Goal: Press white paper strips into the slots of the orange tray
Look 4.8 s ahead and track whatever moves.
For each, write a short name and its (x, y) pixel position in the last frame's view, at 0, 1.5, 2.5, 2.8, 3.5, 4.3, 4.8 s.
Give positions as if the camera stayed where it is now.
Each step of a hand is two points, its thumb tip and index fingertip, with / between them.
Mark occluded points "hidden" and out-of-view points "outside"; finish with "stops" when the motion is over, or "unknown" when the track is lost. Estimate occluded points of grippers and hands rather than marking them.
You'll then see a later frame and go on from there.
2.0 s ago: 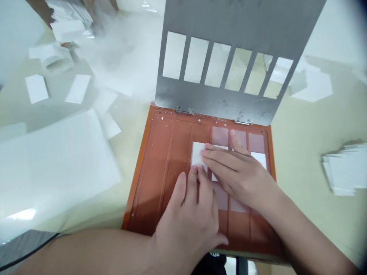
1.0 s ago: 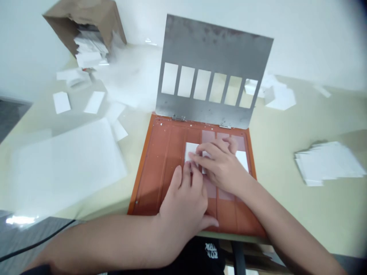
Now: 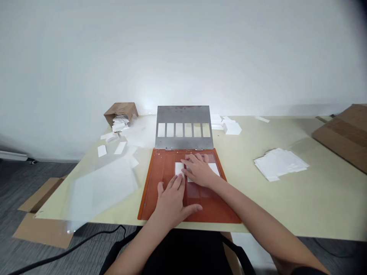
white paper strip with clear film: (179, 170) (216, 162) (251, 159) (263, 165) (252, 163) stops
left hand: (200, 204)/(185, 178) (216, 167)/(212, 176) (188, 162)/(188, 163) (186, 164)/(188, 165) (181, 166)/(190, 162) (182, 167)/(192, 165) (192, 174)/(192, 167)
right hand: (184, 169)/(180, 164) (216, 168)/(220, 170) (248, 159)/(251, 157) (263, 161)/(268, 154) (197, 183)/(198, 160) (199, 181)/(197, 164) (199, 181)/(196, 164)

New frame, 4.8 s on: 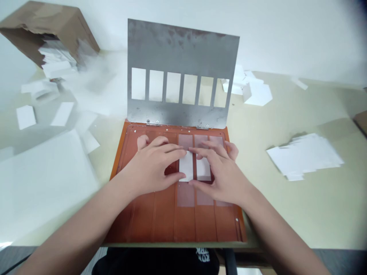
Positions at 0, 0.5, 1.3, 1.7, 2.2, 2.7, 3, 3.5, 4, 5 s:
left hand: (182, 170)/(184, 158) (185, 180)/(184, 154) (185, 180)/(184, 157) (184, 177)/(182, 160) (174, 180)/(182, 162) (185, 180)/(182, 162) (184, 178)/(183, 163) (182, 174)/(183, 163) stops
right hand: (191, 179)/(191, 154) (191, 179)/(192, 156) (191, 179)/(193, 156) (188, 195)/(190, 165) (192, 173)/(197, 175) (197, 166)/(193, 170) (193, 164)/(193, 168) (193, 162)/(192, 166) (192, 162)/(193, 166) (190, 162)/(187, 150)

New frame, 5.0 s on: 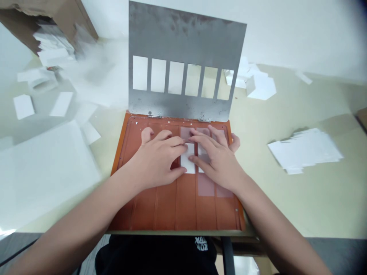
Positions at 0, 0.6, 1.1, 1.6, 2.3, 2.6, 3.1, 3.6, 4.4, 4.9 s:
left hand: (184, 167)/(184, 157) (183, 168)/(180, 133) (185, 169)/(182, 141) (185, 169)/(183, 145) (186, 169)/(183, 145) (186, 169)/(183, 145) (186, 170)/(184, 145) (186, 170)/(184, 146) (184, 168)/(187, 148) (184, 168)/(187, 150)
right hand: (192, 154)/(188, 143) (193, 153)/(192, 146) (193, 155)/(190, 138) (191, 155)/(193, 145) (192, 156)/(198, 161) (193, 157)/(191, 155) (194, 158)/(189, 164) (193, 161)/(188, 165) (199, 157)/(190, 160) (198, 161)/(187, 160)

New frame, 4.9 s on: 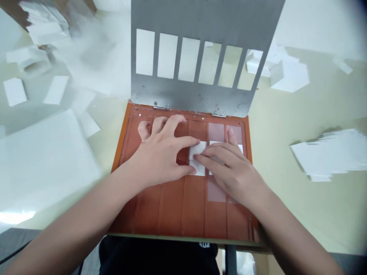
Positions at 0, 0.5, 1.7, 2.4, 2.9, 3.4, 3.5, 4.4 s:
right hand: (209, 162)/(197, 161) (211, 159)/(197, 160) (212, 158)/(198, 163) stops

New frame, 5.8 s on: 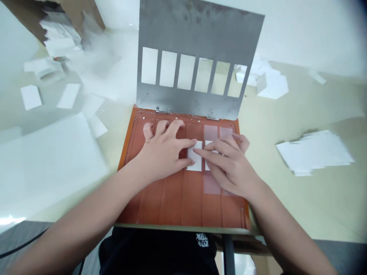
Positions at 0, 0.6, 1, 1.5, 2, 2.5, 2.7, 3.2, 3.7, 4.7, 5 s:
white paper strip with clear film: (194, 156) (191, 153) (189, 152) (190, 151) (196, 142) (202, 144) (200, 143) (204, 145) (254, 133) (275, 150) (275, 150)
left hand: (192, 160)/(194, 146) (190, 163)/(190, 145) (187, 162)/(186, 144) (185, 161)/(187, 142) (205, 155)/(186, 153) (202, 153)/(194, 154) (197, 148)/(196, 147) (205, 159)/(196, 159) (203, 159)/(202, 154) (215, 157)/(215, 135) (217, 166)/(215, 138)
right hand: (210, 159)/(194, 157) (209, 156)/(194, 152) (202, 156)/(192, 154) (192, 153)/(193, 140) (201, 155)/(201, 145) (213, 150)/(208, 154) (212, 153)/(204, 149) (208, 156)/(211, 159) (264, 138)/(254, 143) (230, 173)/(229, 140) (226, 171)/(226, 143)

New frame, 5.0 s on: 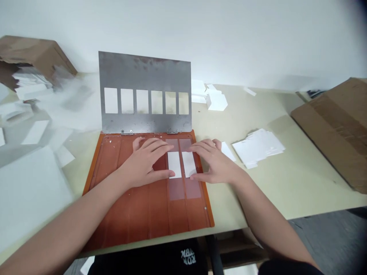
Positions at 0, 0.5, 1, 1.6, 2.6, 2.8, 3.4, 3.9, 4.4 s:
left hand: (175, 174)/(175, 151) (172, 165)/(173, 153) (167, 158)/(173, 155) (162, 156)/(173, 155) (161, 170)/(173, 177) (159, 177)/(173, 179) (173, 198)/(172, 179) (176, 174)/(172, 177) (172, 172)/(174, 170)
right hand: (188, 178)/(186, 153) (188, 176)/(187, 154) (189, 179)/(186, 151) (187, 181)/(185, 152) (179, 201)/(178, 168) (178, 187)/(180, 175) (178, 196)/(181, 179) (178, 171)/(180, 169) (180, 163)/(180, 166)

